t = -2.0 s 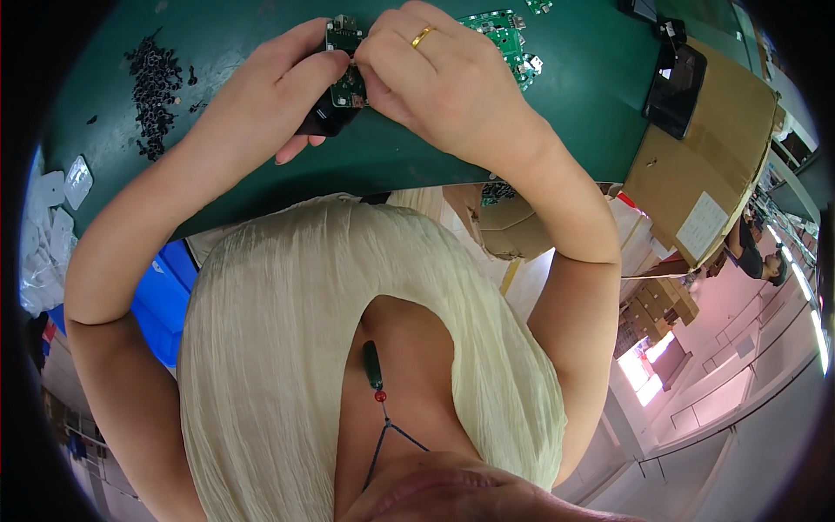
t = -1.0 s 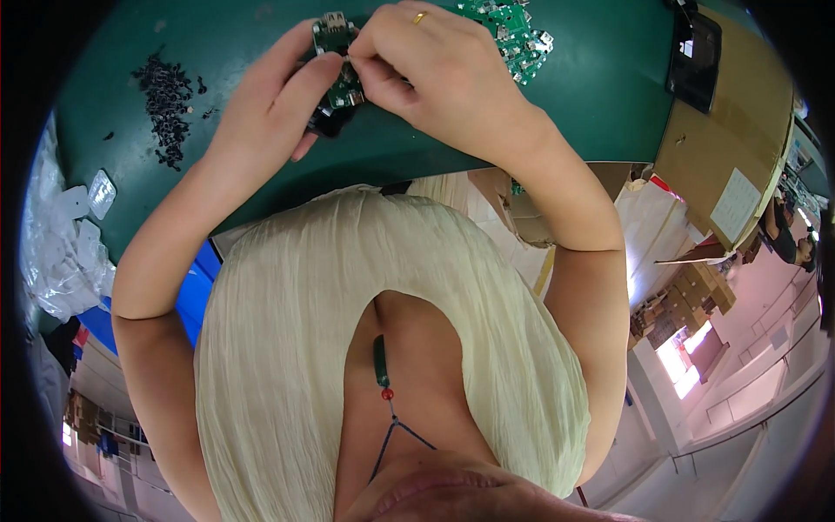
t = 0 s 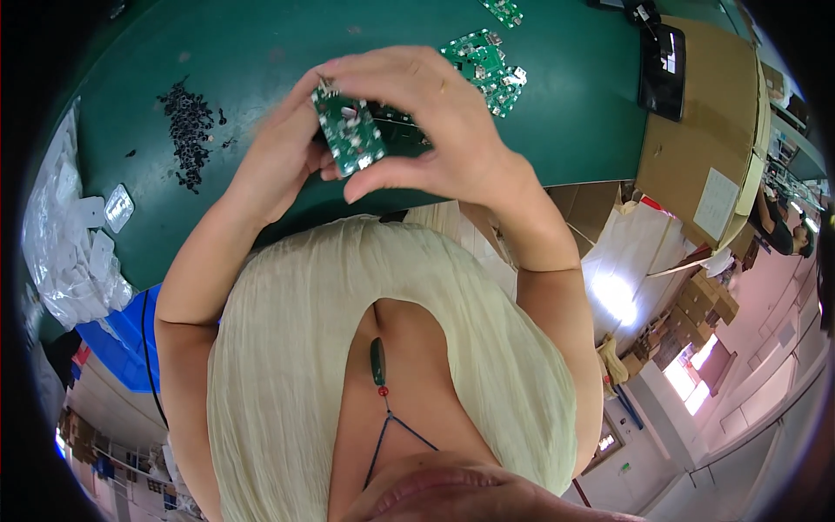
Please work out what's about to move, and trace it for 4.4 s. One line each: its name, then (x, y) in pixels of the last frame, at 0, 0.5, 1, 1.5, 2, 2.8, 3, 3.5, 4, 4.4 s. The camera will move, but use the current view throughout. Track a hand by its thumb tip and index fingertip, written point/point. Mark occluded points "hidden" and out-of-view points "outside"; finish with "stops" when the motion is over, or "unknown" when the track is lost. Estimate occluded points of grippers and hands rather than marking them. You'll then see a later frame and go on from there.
black plastic casing: (334, 128) (343, 76) (349, 83) (350, 83) (341, 86) outside outside hidden hidden hidden
green circuit board: (348, 128) (348, 120) (360, 84) (360, 85) (344, 85) outside outside hidden hidden hidden
black plastic casing: hidden hidden hidden hidden hidden hidden hidden outside (343, 44) (371, 68)
left hand: (324, 80)/(355, 69) (344, 93)/(354, 47) (319, 62)/(362, 36) (321, 62)/(363, 36) (337, 70)/(353, 35) outside outside outside (344, 47)/(356, 27) (374, 62)/(389, 44)
right hand: (354, 191)/(345, 90) (369, 134)/(366, 114) (395, 97)/(386, 79) (389, 91)/(383, 83) (378, 80)/(369, 57) (374, 11)/outside outside outside (480, 10)/outside (492, 15)/(524, 5)

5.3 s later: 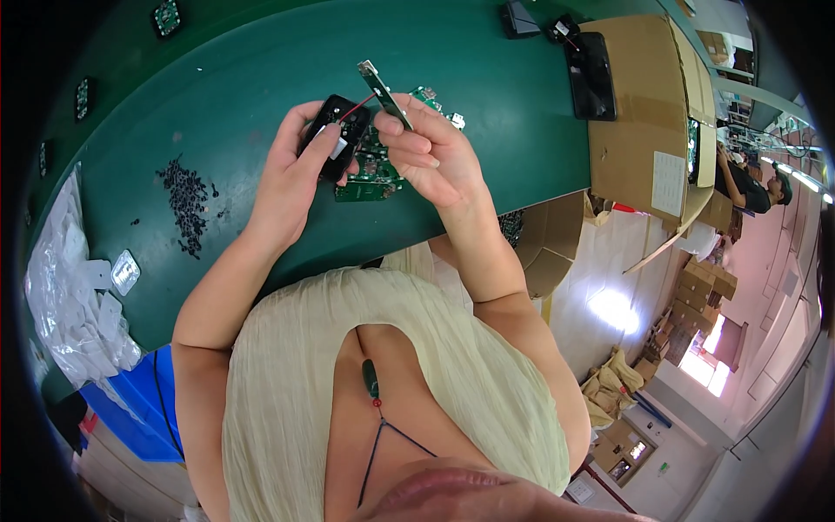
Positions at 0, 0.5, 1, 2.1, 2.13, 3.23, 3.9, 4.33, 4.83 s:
black plastic casing: (335, 136) (342, 142) (325, 157) (298, 161) (300, 162) (313, 157) (299, 157) (308, 144) (312, 152)
green circuit board: (385, 97) (360, 125) (347, 140) (335, 144) (335, 144) (338, 151) (331, 137) (340, 160) (346, 172)
left hand: (334, 123)/(341, 110) (345, 132)/(350, 108) (347, 147)/(344, 129) (330, 147)/(330, 131) (329, 148)/(329, 131) (336, 152)/(333, 137) (321, 128)/(331, 119) (300, 129)/(323, 119) (304, 131)/(325, 126)
right hand: (411, 100)/(395, 99) (390, 123)/(396, 113) (372, 132)/(369, 120) (364, 125)/(360, 117) (364, 129)/(361, 121) (365, 153)/(365, 140) (349, 168)/(321, 103) (345, 189)/(323, 144) (382, 203)/(328, 158)

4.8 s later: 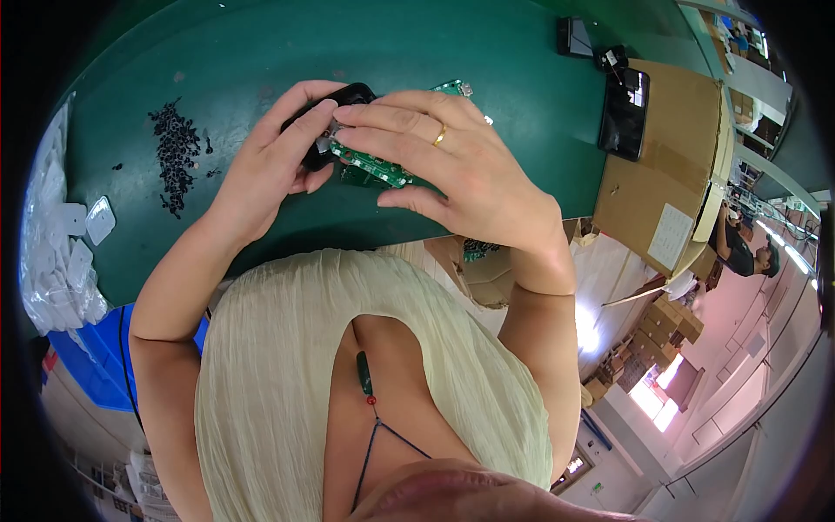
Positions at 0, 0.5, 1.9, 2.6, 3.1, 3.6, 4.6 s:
black plastic casing: (331, 123) (329, 115) (341, 122) (354, 107) (358, 104) (348, 73) outside
green circuit board: (368, 157) (381, 130) (357, 153) (367, 131) (369, 106) (348, 78) hidden
left hand: (329, 98)/(352, 96) (330, 94)/(354, 82) (363, 103)/(378, 99) (349, 102)/(367, 86) (339, 101)/(356, 74) (334, 75)/(341, 47) outside
right hand: (395, 196)/(353, 138) (382, 186)/(359, 103) (359, 207)/(349, 106) (386, 129)/(385, 121) (378, 106)/(380, 98) (344, 104)/(358, 41) outside

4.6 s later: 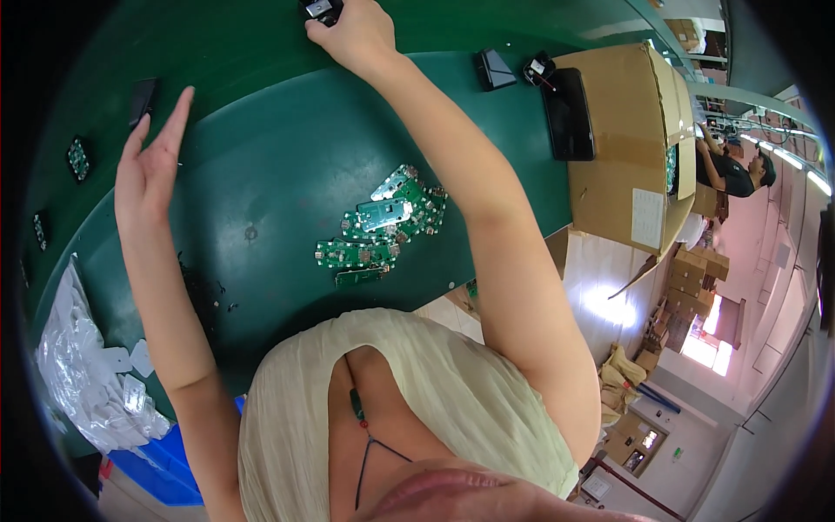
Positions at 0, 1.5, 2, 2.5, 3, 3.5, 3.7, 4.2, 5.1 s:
black plastic casing: (142, 102) (129, 164) stops
black plastic casing: (321, 10) (353, 266) (350, 271) (342, 278) (330, 237) (324, 239) (339, 239) (324, 259) (312, 291)
green circuit board: (386, 213) (398, 182) (368, 201) (372, 217) (340, 223) (343, 213) (346, 211) (341, 234) (340, 264)
left hand: (148, 120)/(176, 97) (347, 250)/(356, 229) (352, 258)/(359, 237) (345, 264)/(352, 246) (321, 221)/(324, 205) (319, 224)/(321, 203) (336, 235)/(332, 199) (349, 247)/(345, 228) (336, 271)/(341, 267)
right hand: (307, 26)/outside (418, 194)/(421, 181) (388, 211)/(380, 191) (392, 227)/(392, 212) (387, 242)/(389, 240) (377, 231)/(380, 232) (376, 228)/(381, 230) (357, 235)/(362, 216) (364, 259)/(361, 253)

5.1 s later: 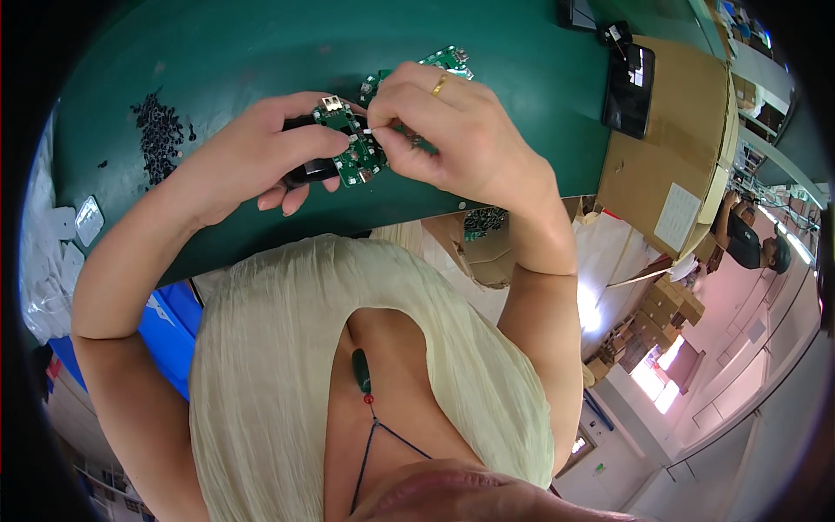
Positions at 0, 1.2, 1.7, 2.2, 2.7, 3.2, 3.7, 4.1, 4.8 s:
black plastic casing: (308, 151) (319, 166) (309, 140) (322, 140) (324, 87) (341, 89) (325, 80) (323, 46) outside
green circuit board: (348, 141) (342, 151) (336, 122) (335, 148) (347, 122) (346, 87) (333, 78) (324, 45) outside
left hand: (350, 130)/(354, 136) (351, 146)/(345, 162) (342, 111)/(349, 108) (331, 101)/(355, 92) (327, 94)/(350, 62) (312, 71)/(347, 45) (321, 71)/(331, 38) (330, 44)/(339, 12) (291, 7)/outside
right hand: (388, 131)/(390, 119) (373, 150)/(367, 131) (364, 143)/(346, 84) (341, 206)/(334, 107) (355, 132)/(358, 118) (367, 91)/(369, 83) (361, 99)/(351, 80) (341, 80)/(370, 12) outside

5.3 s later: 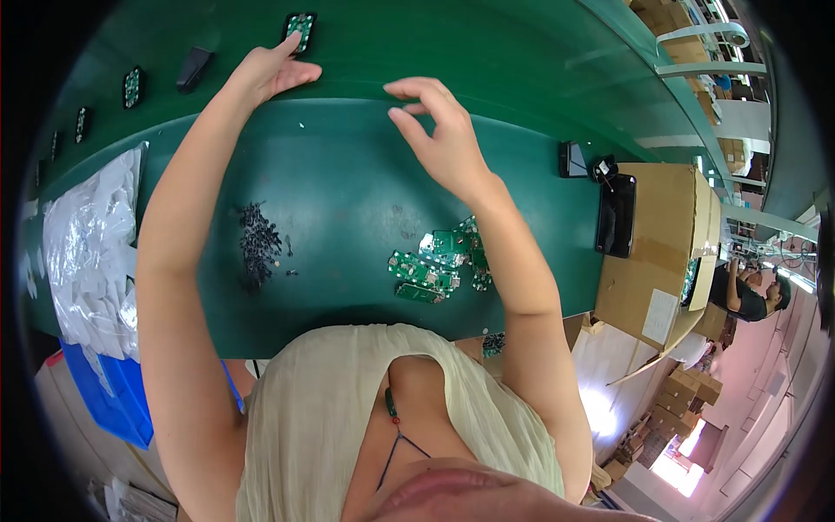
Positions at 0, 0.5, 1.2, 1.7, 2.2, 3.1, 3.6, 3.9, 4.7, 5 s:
black plastic casing: (194, 69) (148, 83) (209, 86) stops
black plastic casing: (299, 34) (266, 42) stops
green circuit board: (299, 31) (266, 41) stops
black plastic casing: (573, 159) (553, 137) (509, 178) (404, 266) (379, 258) (428, 289) (403, 243) (393, 250) (397, 276) (397, 280)
green circuit board: hidden hidden hidden (490, 242) (485, 240) (476, 262) (460, 258) (435, 262) (424, 259) (430, 267)
left hand: (300, 29)/(301, 56) (154, 81)/(147, 69) (284, 112)/(276, 69) (398, 265)/(395, 200) (367, 248)/(374, 225) (421, 274)/(438, 263) (400, 225)/(404, 220) (400, 227)/(404, 214) (416, 266)/(415, 241) (420, 270)/(418, 249)
right hand: (397, 113)/(393, 88) (525, 118)/(535, 106) (480, 178)/(531, 151) (397, 264)/(419, 222) (475, 249)/(497, 230) (448, 260)/(444, 249) (463, 261)/(472, 234) (442, 266)/(451, 246) (437, 258)/(444, 240) (439, 251)/(443, 237)

